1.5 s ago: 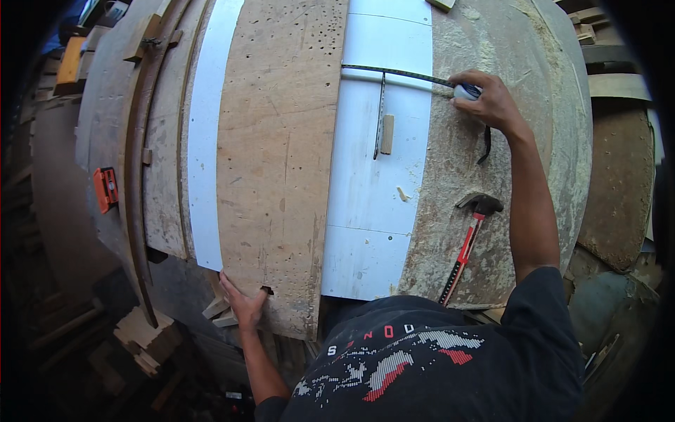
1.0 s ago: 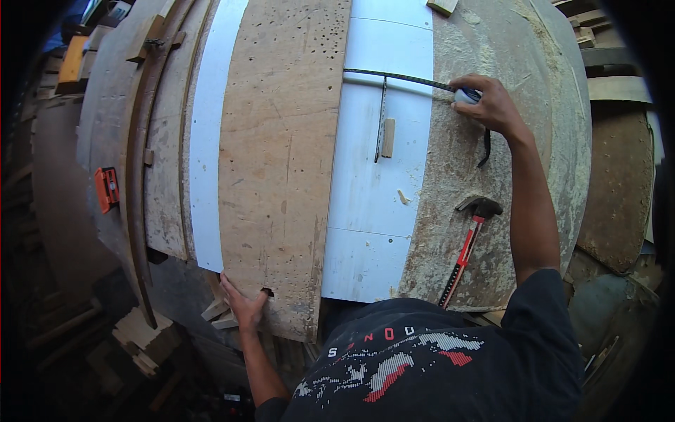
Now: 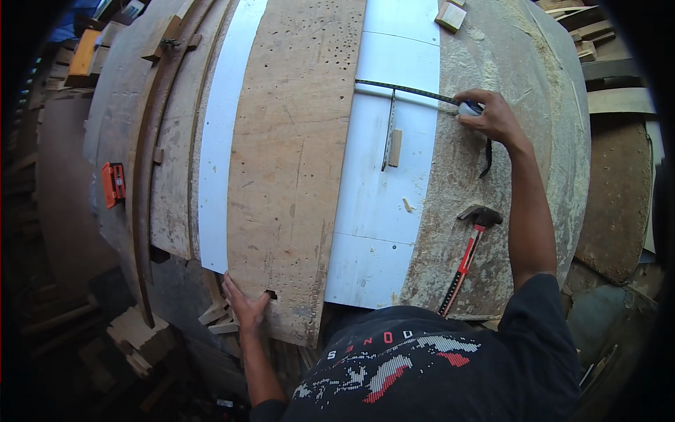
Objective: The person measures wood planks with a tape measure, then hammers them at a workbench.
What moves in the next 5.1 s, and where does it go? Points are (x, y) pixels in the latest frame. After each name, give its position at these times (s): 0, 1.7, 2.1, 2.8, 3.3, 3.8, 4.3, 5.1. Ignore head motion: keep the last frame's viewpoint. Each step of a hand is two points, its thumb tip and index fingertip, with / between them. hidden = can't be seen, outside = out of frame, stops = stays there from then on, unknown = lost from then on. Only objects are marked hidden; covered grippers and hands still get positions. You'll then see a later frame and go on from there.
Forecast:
blue and silver tape measure: (470, 109) (470, 110) (470, 109) (469, 183) (458, 194) (458, 195) (535, 200) (525, 224)
left hand: (266, 295)/(225, 271) (266, 294)/(225, 271) (266, 295)/(225, 272) (266, 292)/(225, 270) (265, 292)/(225, 270) (267, 291)/(225, 269) (269, 279)/(224, 261) (243, 240)/(225, 225)
right hand: (462, 119)/(459, 99) (462, 118)/(459, 98) (462, 118)/(459, 99) (462, 188)/(460, 165) (451, 200)/(451, 178) (450, 199)/(449, 177) (525, 187)/(543, 181) (457, 263)/(473, 252)

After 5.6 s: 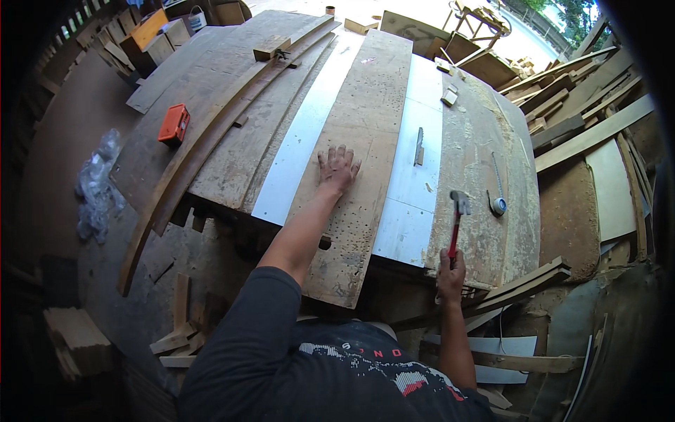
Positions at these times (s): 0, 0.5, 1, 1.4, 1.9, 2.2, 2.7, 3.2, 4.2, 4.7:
red-handled claw hammer: (456, 231) (396, 246) (411, 256) (390, 242) (389, 225) (431, 154) (440, 49) (423, 55) (458, 252) (348, 237)
left hand: (357, 164)/(349, 151) (373, 159)/(365, 145) (373, 155)/(366, 144) (374, 155)/(368, 146) (368, 155)/(363, 145) (365, 159)/(358, 145) unknown
right hand: (443, 251)/(442, 254) (393, 268)/(397, 266) (395, 266)/(399, 263) (388, 257)/(392, 256) (392, 244)/(400, 246) (429, 193)/(434, 181) (438, 71)/(434, 78) (423, 74)/(423, 85) (445, 266)/(446, 274) (356, 288)/(365, 267)

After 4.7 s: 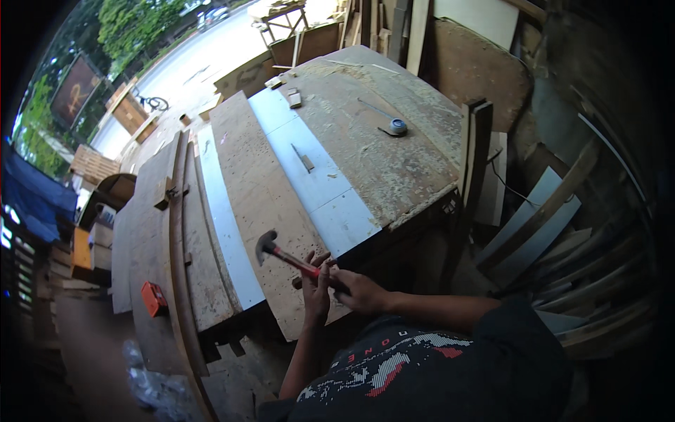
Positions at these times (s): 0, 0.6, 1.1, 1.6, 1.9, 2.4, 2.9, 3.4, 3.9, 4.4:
red-handled claw hammer: (298, 265) (201, 267) (211, 272) stops
long weathered wooden plank: (470, 185) (470, 185) (470, 185) (470, 185) (470, 185) (470, 185) (482, 179) (558, 267) hidden hidden
left hand: (327, 268)/(316, 257) (206, 260)/(192, 256) (377, 228)/(369, 211) (394, 298)/(385, 295) (377, 309)/(368, 309) (366, 315)/(360, 315) (394, 292)/(389, 290) (410, 335)/(413, 324) (482, 396)/(504, 368) outside
right hand: (336, 292)/(329, 273) (485, 300)/(485, 300) (475, 273)/(474, 274) (456, 204)/(456, 204) (436, 202)/(432, 202) (456, 199)/(452, 198) (466, 191)/(478, 183) (542, 260)/(548, 256) unknown

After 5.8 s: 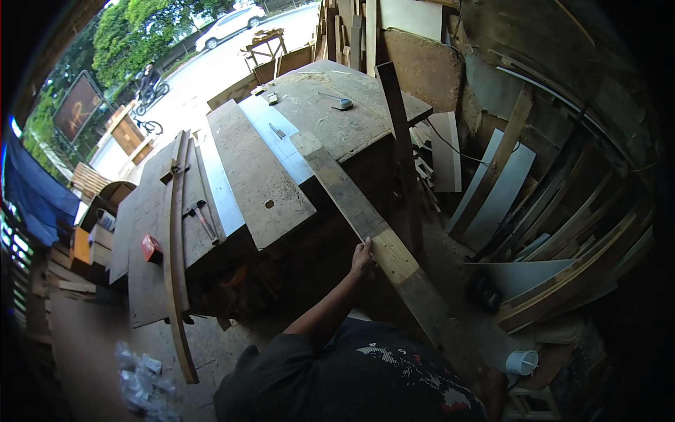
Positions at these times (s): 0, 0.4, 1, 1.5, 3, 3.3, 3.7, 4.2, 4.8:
long weathered wooden plank: (382, 243) (366, 247) (357, 243) (350, 235) (338, 221) (332, 214) (328, 204) (318, 198) (310, 185)
left hand: (368, 236)/(370, 246) (347, 237)/(343, 243) (348, 212)/(345, 202) (340, 206)/(338, 196) (322, 196)/(310, 180) (310, 207)/(303, 191) unknown
right hand: (478, 371)/(488, 378) (468, 358)/(481, 363) (467, 358)/(474, 367) (458, 350)/(468, 361) (426, 315)/(440, 324) (419, 307)/(433, 317) (408, 292)/(422, 302) (395, 275)/(410, 286) (381, 257)/(395, 270)

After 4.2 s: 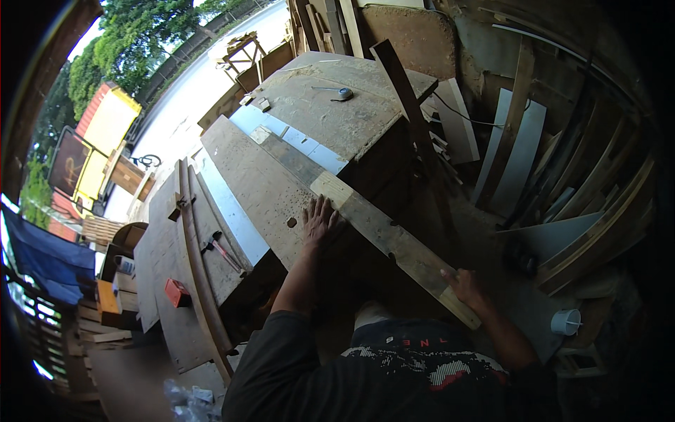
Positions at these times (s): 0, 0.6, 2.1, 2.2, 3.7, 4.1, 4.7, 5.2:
long weathered wooden plank: (343, 203) (332, 191) (300, 167) (299, 166) (300, 139) (396, 90) (445, 204) (406, 229)
right hand: (443, 272)/(458, 278) (425, 255)/(440, 264) (359, 204)/(378, 215) (357, 203)/(376, 213) (380, 201)/(386, 210) (431, 255)/(429, 250) (620, 203)/(630, 180) (532, 312)/(538, 311)

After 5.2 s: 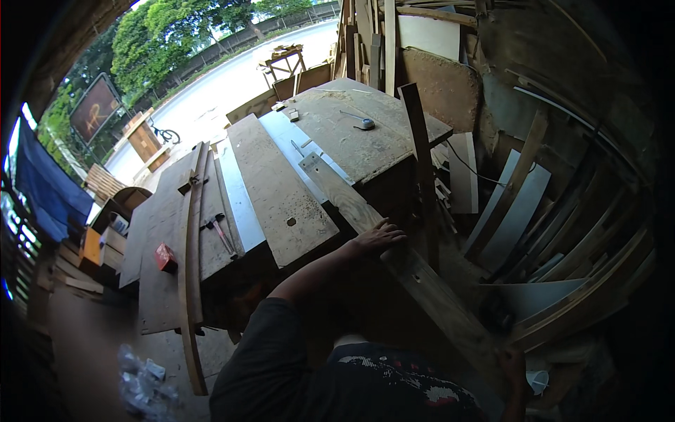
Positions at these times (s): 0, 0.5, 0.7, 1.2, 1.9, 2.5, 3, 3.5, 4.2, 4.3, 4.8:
long weathered wooden plank: (392, 251) (374, 252) (372, 251) (369, 248) (360, 236) (351, 225) (348, 220) (344, 215) (336, 208) (335, 206) (329, 198)
left hand: (386, 252)/(408, 236) (377, 260)/(382, 237) (381, 246)/(381, 234) (376, 238)/(375, 229) (363, 228)/(362, 213) (359, 228)/(349, 209) (362, 260)/(357, 247) (393, 296)/(394, 303) (395, 287)/(398, 292) (392, 282)/(398, 286) (382, 268)/(386, 273)
right hand: (496, 353)/(503, 355) (465, 352)/(471, 358) (463, 349)/(469, 357) (457, 341)/(466, 352) (441, 323)/(449, 333) (426, 304)/(434, 316) (414, 291)/(424, 304) (400, 275)/(411, 289) (382, 253)/(393, 268) (380, 250)/(390, 264) (371, 239)/(382, 250)

